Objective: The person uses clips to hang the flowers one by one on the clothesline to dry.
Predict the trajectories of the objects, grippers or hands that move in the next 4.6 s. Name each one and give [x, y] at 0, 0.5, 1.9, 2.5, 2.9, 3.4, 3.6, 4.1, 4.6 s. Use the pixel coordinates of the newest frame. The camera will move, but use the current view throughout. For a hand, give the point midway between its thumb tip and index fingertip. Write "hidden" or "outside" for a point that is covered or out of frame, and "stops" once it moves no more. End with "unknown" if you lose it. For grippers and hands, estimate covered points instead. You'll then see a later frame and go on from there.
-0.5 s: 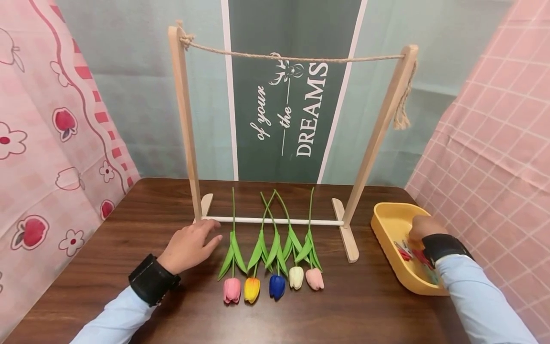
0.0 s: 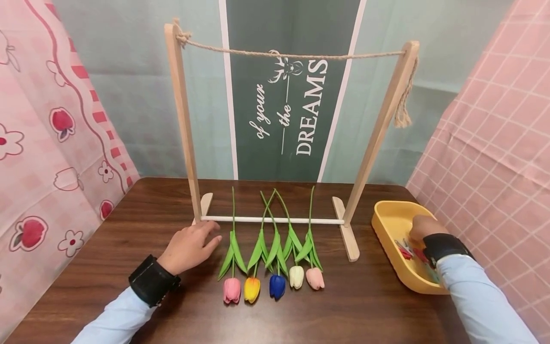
bright pink tulip: [233, 239] [233, 239] [233, 239] [234, 241] [233, 242] [234, 237] [234, 233] [230, 214] [227, 187]
yellow clothespin: hidden hidden [385, 202] [350, 209] [338, 210] [333, 206] [332, 201] [322, 180] [304, 147]
left hand: [223, 236] [223, 237] [235, 233] [238, 235] [239, 235] [239, 232] [238, 226] [236, 210] [234, 187]
right hand: [428, 240] [426, 237] [392, 206] [355, 213] [343, 215] [338, 210] [336, 204] [326, 183] [309, 149]

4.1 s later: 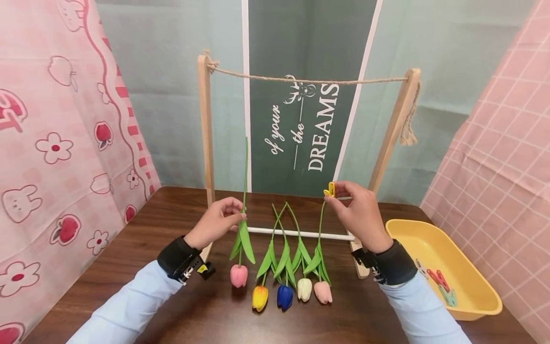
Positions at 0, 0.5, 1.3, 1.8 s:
bright pink tulip: [243, 220] [242, 193] [243, 164] hidden
yellow clothespin: [330, 190] [313, 157] [283, 88] hidden
left hand: [249, 217] [248, 194] [249, 165] unknown
right hand: [334, 194] [318, 161] [289, 85] unknown

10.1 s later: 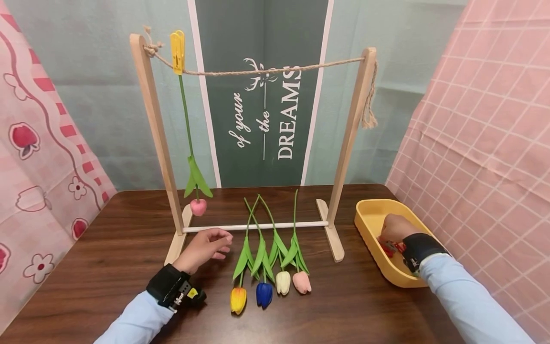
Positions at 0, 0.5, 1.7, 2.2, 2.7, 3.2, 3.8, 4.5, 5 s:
yellow-orange tulip: [246, 246] [246, 246] [246, 246] [246, 246] [246, 246] [246, 246] [244, 245] [234, 233] [230, 224]
gray clothespin: hidden hidden [388, 211] [371, 209] [349, 210] [334, 213] [320, 212] [309, 209] [301, 192]
left hand: [234, 241] [233, 240] [240, 239] [246, 238] [250, 239] [252, 242] [250, 243] [238, 230] [235, 222]
right hand: [391, 243] [391, 241] [393, 212] [378, 205] [357, 208] [340, 211] [326, 209] [315, 206] [308, 188]

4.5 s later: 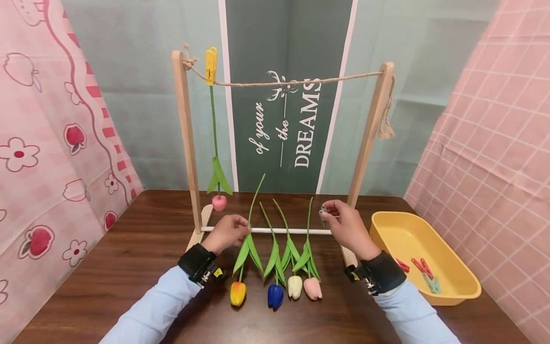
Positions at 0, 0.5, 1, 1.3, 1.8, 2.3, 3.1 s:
yellow-orange tulip: [249, 234] [246, 225] [244, 213] [241, 202] [238, 186] [234, 173] hidden
gray clothespin: [323, 215] [316, 197] [306, 173] [298, 158] [283, 129] [275, 104] hidden
left hand: [254, 231] [251, 223] [249, 215] [246, 206] [245, 190] [242, 178] unknown
right hand: [330, 212] [323, 194] [313, 167] [304, 151] [291, 120] [284, 88] unknown

